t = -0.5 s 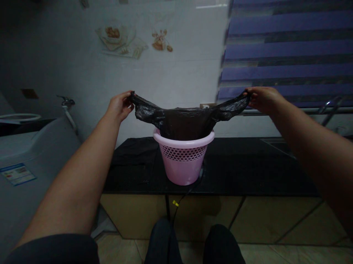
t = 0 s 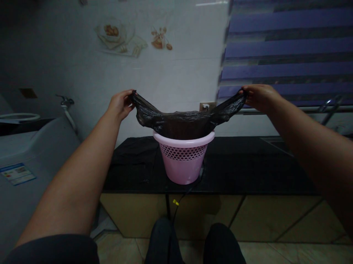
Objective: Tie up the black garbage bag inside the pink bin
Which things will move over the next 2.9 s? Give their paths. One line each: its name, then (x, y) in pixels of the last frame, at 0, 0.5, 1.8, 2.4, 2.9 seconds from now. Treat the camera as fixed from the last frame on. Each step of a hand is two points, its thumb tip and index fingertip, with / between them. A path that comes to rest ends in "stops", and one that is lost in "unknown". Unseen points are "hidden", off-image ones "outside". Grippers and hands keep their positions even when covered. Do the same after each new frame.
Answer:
left hand: (132, 92)/(133, 90) (137, 93)/(138, 91) (139, 111)/(137, 108) (138, 112)/(139, 116) (145, 121)/(146, 122)
right hand: (243, 89)/(244, 88) (235, 88)/(235, 87) (236, 98)/(237, 100) (234, 106)/(232, 110) (226, 117)/(224, 118)

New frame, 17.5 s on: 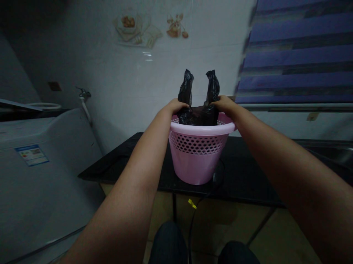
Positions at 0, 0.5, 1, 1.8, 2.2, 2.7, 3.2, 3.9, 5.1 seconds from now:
left hand: (188, 107)/(189, 104) (188, 107)/(190, 102) (187, 108)/(189, 105) (186, 109)/(189, 107) (187, 109)/(189, 107) (187, 108)/(189, 107) (188, 108)/(189, 108) (193, 107)/(194, 103) (198, 104)/(197, 99)
right hand: (210, 107)/(208, 104) (210, 107)/(207, 103) (211, 106)/(206, 104) (209, 104)/(208, 103) (205, 103)/(207, 101) (209, 108)/(207, 104) (208, 106)/(207, 104) (201, 104)/(201, 103) (198, 107)/(195, 104)

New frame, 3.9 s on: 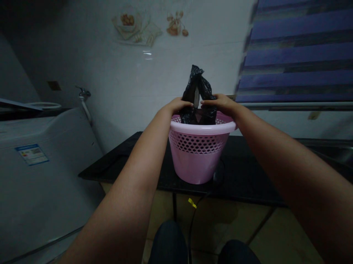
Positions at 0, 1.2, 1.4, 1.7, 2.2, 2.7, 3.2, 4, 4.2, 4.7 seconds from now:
left hand: (193, 106)/(194, 102) (198, 103)/(198, 98) (199, 103)/(199, 99) (194, 107)/(200, 98) (197, 106)/(199, 100) (200, 105)/(201, 100) (198, 104)/(200, 101) (201, 103)/(197, 102) (199, 107)/(195, 103) (187, 107)/(189, 104)
right hand: (201, 103)/(201, 102) (198, 106)/(196, 102) (198, 109)/(196, 103) (200, 109)/(197, 102) (201, 109)/(197, 102) (201, 109)/(198, 103) (200, 108)/(198, 103) (204, 107)/(202, 104) (205, 105)/(204, 102) (207, 102)/(208, 100)

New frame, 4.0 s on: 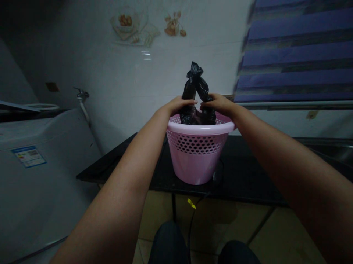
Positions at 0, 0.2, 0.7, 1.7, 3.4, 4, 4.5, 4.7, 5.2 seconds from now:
left hand: (198, 103)/(194, 102) (196, 107)/(192, 103) (184, 107)/(186, 103) (180, 107)/(180, 107) (187, 103)/(187, 105) (189, 106)/(189, 104) (186, 112)/(190, 106) (185, 112)/(188, 107) (183, 113)/(187, 111)
right hand: (201, 107)/(199, 103) (202, 104)/(201, 101) (204, 102)/(206, 99) (212, 107)/(211, 104) unknown

